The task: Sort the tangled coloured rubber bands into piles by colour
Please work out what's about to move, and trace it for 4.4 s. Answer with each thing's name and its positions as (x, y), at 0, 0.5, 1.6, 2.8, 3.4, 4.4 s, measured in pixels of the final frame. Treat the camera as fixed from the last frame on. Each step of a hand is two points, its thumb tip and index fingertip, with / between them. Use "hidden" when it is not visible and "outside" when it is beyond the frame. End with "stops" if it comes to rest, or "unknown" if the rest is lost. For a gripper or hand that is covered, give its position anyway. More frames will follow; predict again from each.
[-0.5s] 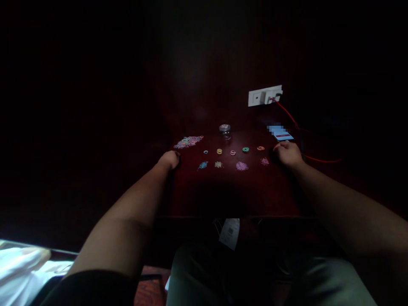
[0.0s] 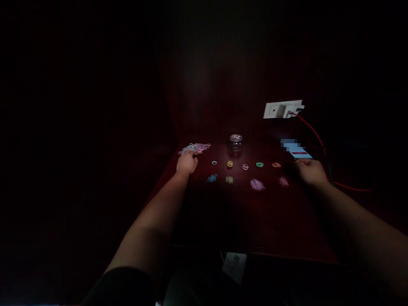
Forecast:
small tangle of coloured rubber bands: hidden hidden (212, 150) (248, 167) stops
left hand: (196, 158)/(197, 155) (200, 152)/(199, 152) (211, 149)/(213, 149) (246, 169)/(245, 167) (246, 170)/(246, 166) (243, 168)/(243, 168)

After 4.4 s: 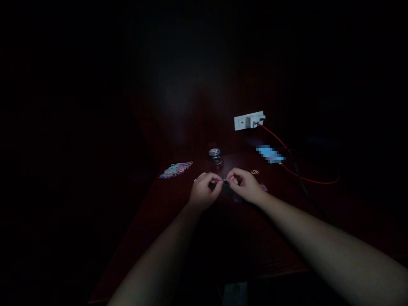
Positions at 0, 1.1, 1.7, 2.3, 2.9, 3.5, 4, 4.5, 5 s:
right hand: (227, 182)/(228, 182) (225, 184)/(228, 185) (225, 181)/(226, 183) (226, 179)/(227, 181) (224, 184)/(225, 185) (226, 180)/(226, 183) (233, 171)/(234, 174) (224, 185)/(225, 187) (224, 186)/(226, 187)

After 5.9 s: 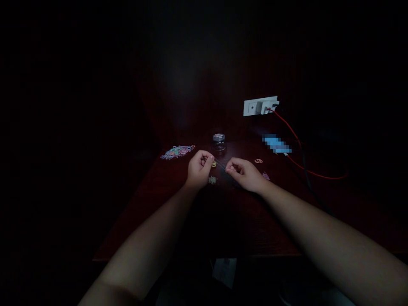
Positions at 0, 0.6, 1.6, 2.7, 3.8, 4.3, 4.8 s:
small tangle of coloured rubber bands: (214, 160) (225, 168) stops
left hand: (213, 157)/(213, 159) (223, 169)/(223, 169) (223, 166)/(225, 165) (218, 166)/(221, 164) (225, 169)/(226, 166) (224, 167)/(223, 166) (220, 166)/(219, 167)

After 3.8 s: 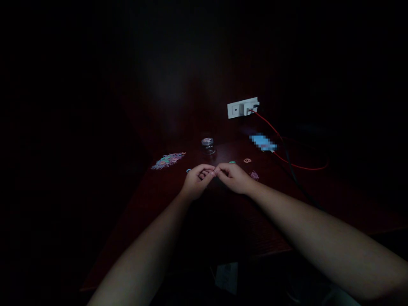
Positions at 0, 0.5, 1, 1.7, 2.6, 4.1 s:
small tangle of coloured rubber bands: (215, 172) (214, 171) (212, 172) (204, 183) hidden hidden
left hand: (214, 173)/(215, 170) (213, 171)/(212, 170) (209, 171)/(208, 172) (203, 183)/(203, 183) (176, 173)/(174, 169) (176, 167)/(174, 166)

